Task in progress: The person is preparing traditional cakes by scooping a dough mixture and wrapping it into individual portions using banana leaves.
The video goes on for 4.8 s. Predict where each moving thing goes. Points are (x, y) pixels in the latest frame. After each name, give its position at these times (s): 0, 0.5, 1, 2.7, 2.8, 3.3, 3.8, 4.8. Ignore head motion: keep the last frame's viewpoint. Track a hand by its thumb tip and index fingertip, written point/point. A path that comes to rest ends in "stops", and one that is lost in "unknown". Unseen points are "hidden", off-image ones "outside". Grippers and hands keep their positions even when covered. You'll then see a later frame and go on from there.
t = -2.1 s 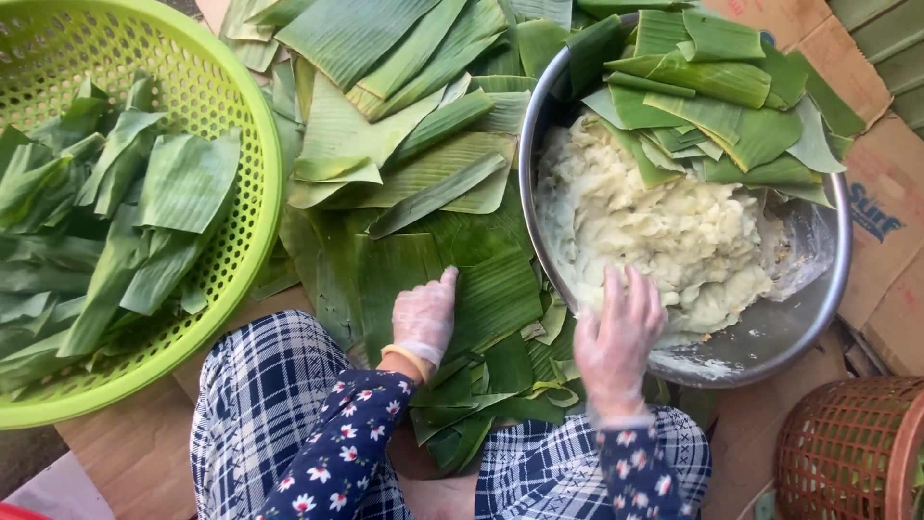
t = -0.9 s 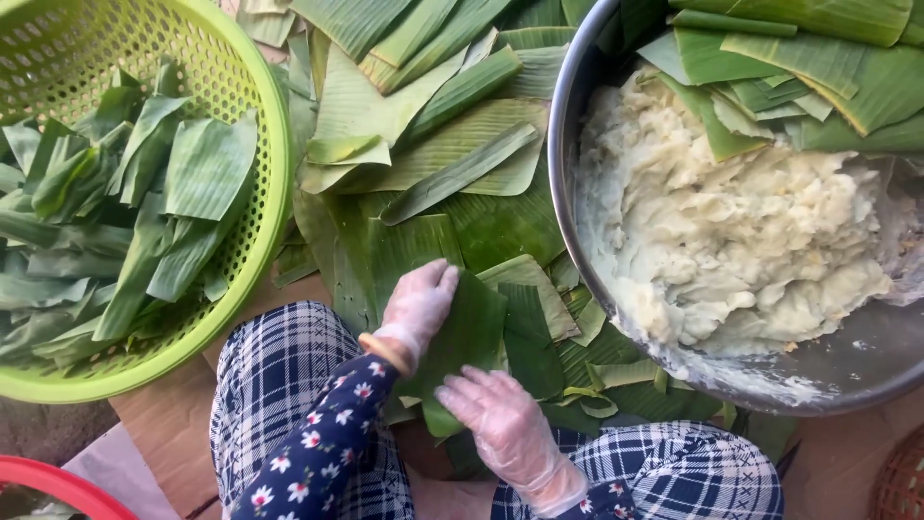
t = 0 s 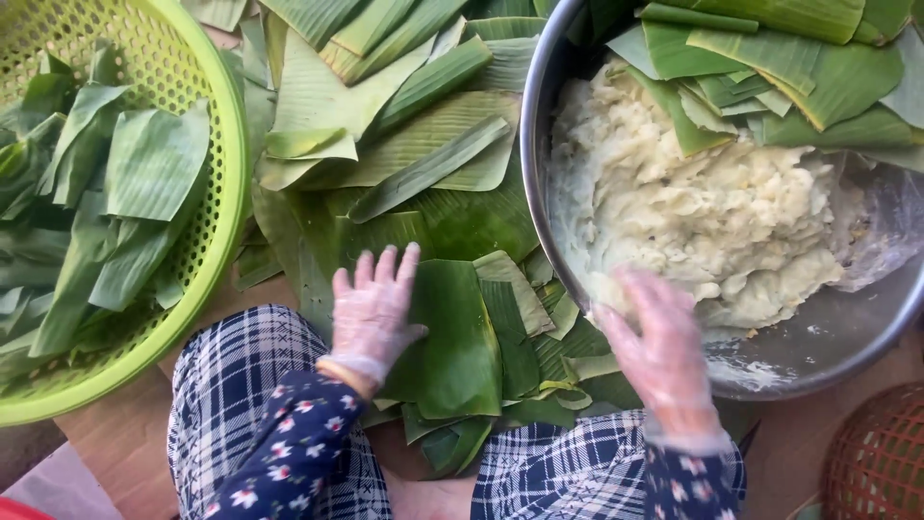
dark green banana leaf square: (450, 335) (429, 282) stops
portion of white dough: (612, 293) (621, 322) (427, 305) (425, 283) (422, 282) (434, 289) (433, 280) (393, 302)
left hand: (418, 329)/(409, 241) (354, 254)/(337, 197) (365, 293)/(382, 276) (376, 497)/(379, 455) (355, 456)/(358, 444) (358, 302)/(356, 300) (405, 304)/(401, 278) (347, 260)/(350, 241)
right hand: (599, 309)/(607, 282) (598, 326)/(602, 306) (405, 325)/(409, 298) (411, 314)/(405, 304) (403, 305)/(410, 292) (422, 286)/(412, 275) (425, 284)/(421, 272) (895, 194)/outside

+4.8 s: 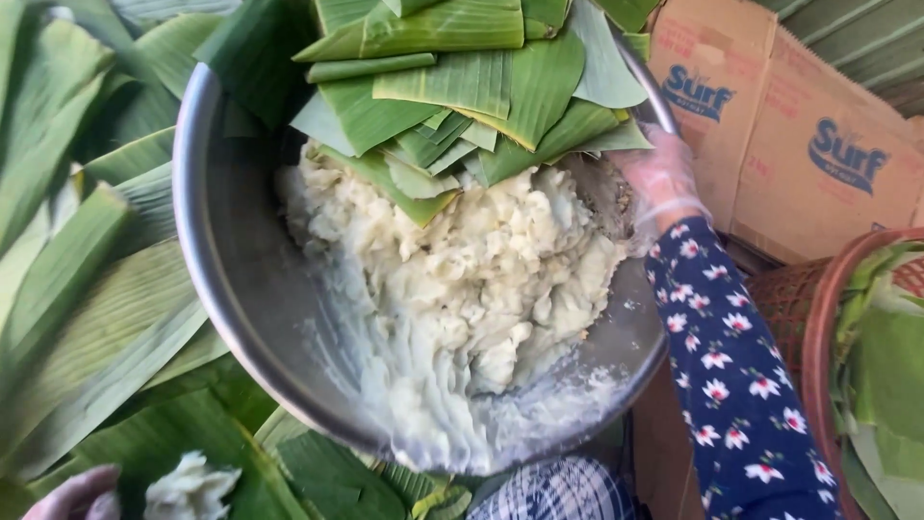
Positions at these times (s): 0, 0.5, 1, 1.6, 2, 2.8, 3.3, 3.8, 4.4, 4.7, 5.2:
portion of white dough: (191, 490) (191, 490) (191, 490) (191, 490) (191, 490) (205, 510) outside outside (209, 517) outside outside
right hand: (622, 161)/(638, 129) (614, 167)/(625, 165) (620, 173)/(617, 173) (652, 211)/(649, 210) (654, 218)/(648, 203) outside outside/(99, 485) outside/(96, 492) (211, 499)/(199, 496) (205, 470)/(155, 460) outside

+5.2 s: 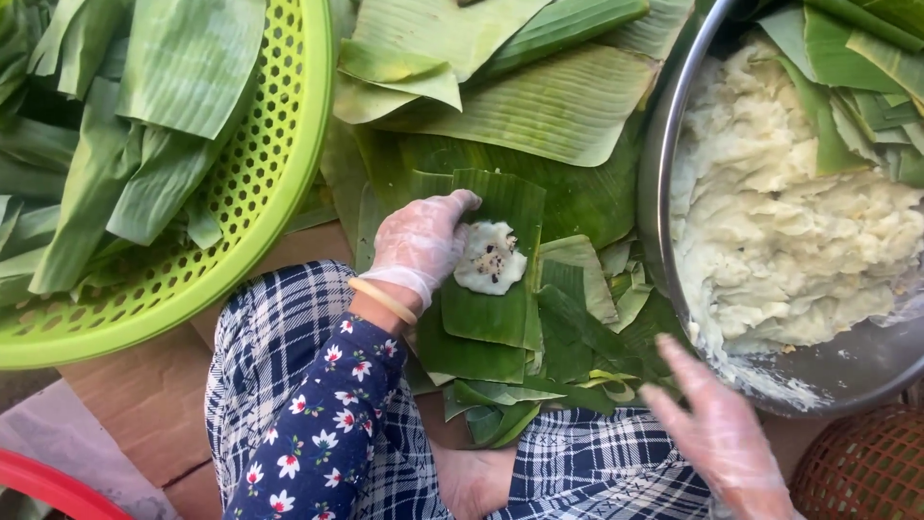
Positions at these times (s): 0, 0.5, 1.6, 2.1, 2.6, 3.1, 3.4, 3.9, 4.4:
portion of white dough: (489, 257) hidden (465, 266) (494, 271) (493, 263) (471, 269) (458, 272) stops
left hand: (460, 231)/(472, 207) (459, 204)/(462, 181) (443, 203)/(456, 190) (476, 248)/(494, 229) (476, 248)/(511, 235) (423, 175)/(445, 156) (420, 172)/(443, 157) (416, 173)/(437, 155) (414, 169)/(434, 148)
right hand: (643, 395)/(654, 335) (448, 236)/(459, 181) (471, 266)/(474, 226) (522, 290)/(526, 270) (522, 250)/(513, 238) (421, 211)/(451, 155) (436, 208)/(460, 154) (445, 244)/(474, 186) (412, 240)/(443, 189)

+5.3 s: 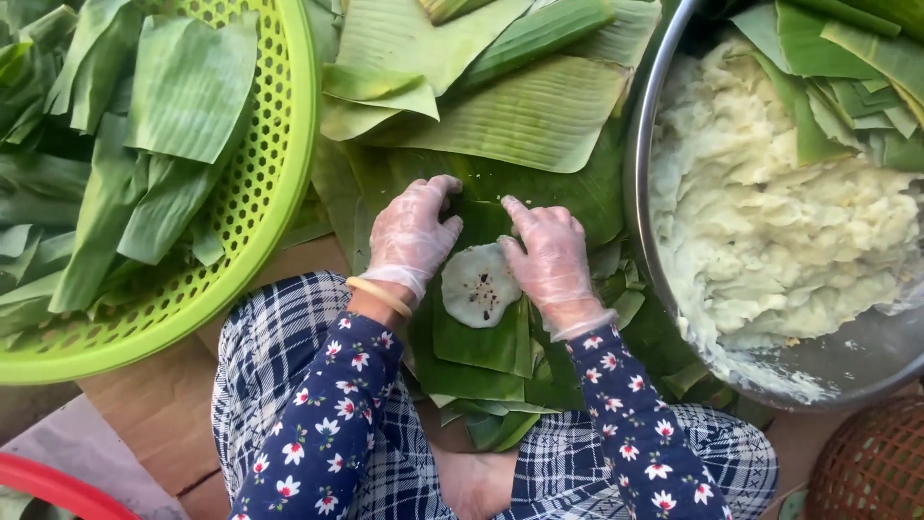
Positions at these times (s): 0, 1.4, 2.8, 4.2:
dark green banana leaf square: (484, 289) (482, 267) (478, 277) (496, 265)
left hand: (454, 224)/(455, 187) (427, 325)/(434, 313) (525, 272)/(510, 212) (539, 252)/(520, 192)
right hand: (502, 245)/(502, 203) (433, 236)/(444, 187) (549, 300)/(551, 271) (549, 280)/(544, 250)

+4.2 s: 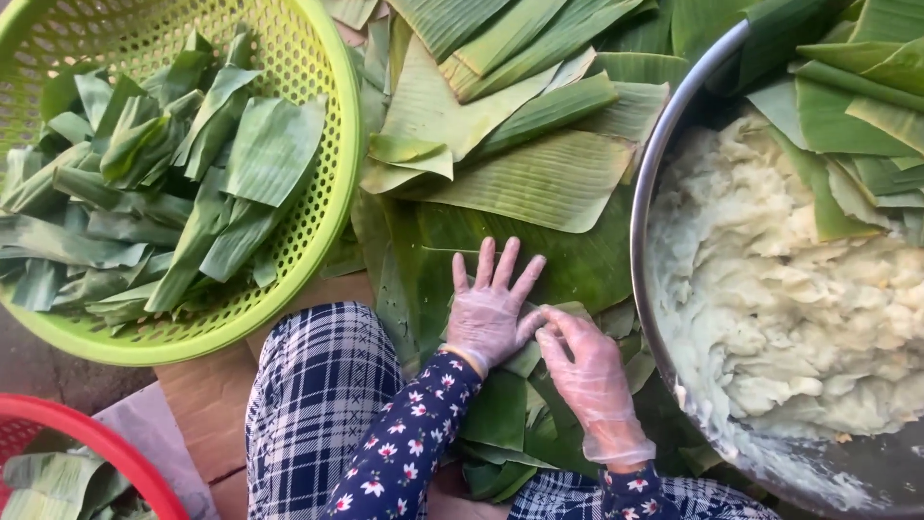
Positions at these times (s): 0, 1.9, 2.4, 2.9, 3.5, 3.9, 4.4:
large dark green banana leaf piece: (484, 387) (484, 387) (484, 387) (458, 274) (441, 216) stops
narrow folded banana leaf strip: (607, 398) (607, 398) (607, 398) (607, 398) (607, 398) (649, 377) (611, 319)
portion of white dough: hidden hidden (748, 369) (720, 380) (830, 392) (739, 341) (729, 382)
right hand: (543, 341)/(542, 312) (703, 315)/(721, 309) (719, 359)/(740, 339) (698, 367)/(703, 340) (854, 360)/(875, 317) (713, 322)/(727, 313) (710, 377)/(718, 347)

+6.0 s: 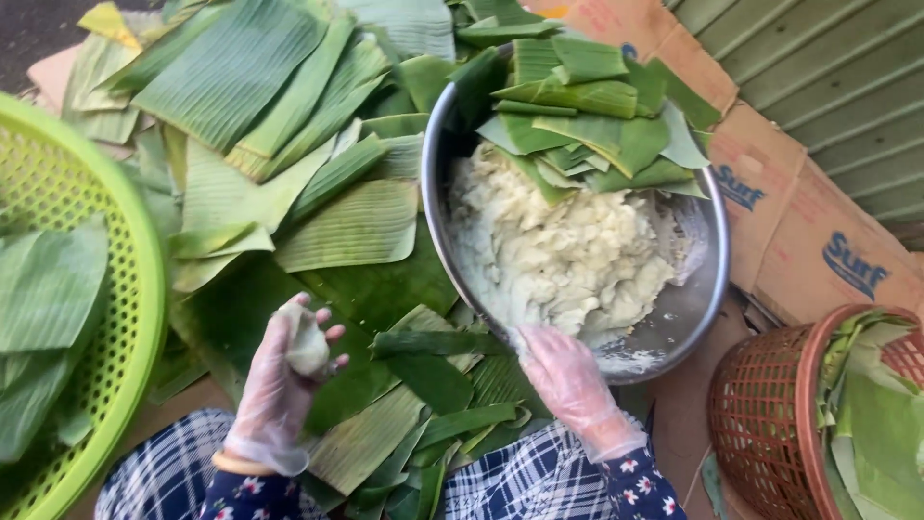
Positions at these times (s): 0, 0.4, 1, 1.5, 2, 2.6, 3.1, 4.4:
portion of white dough: (305, 339) (275, 368) (279, 369) (283, 369) (319, 364) (360, 351) (558, 281) (648, 299)
large steel bowl of dough: (576, 214) (576, 214) (576, 214) (562, 211) (574, 223) (574, 223) (586, 227) (599, 233)
bright green ribbed banana leaf piece: (531, 134) (531, 134) (531, 134) (531, 134) (529, 133) (541, 212) stops
pale green banana leaf piece: (495, 133) (495, 133) (495, 133) (495, 133) (498, 130) (484, 209) stops
left hand: (282, 315)/(302, 299) (267, 352)/(268, 331) unknown
right hand: (522, 359)/(520, 323) (648, 238)/(642, 235) (657, 252)/(653, 241) (683, 172)/(690, 157) (534, 142)/(530, 137) (524, 307)/(518, 299) (561, 259)/(551, 240) (654, 284)/(664, 257)

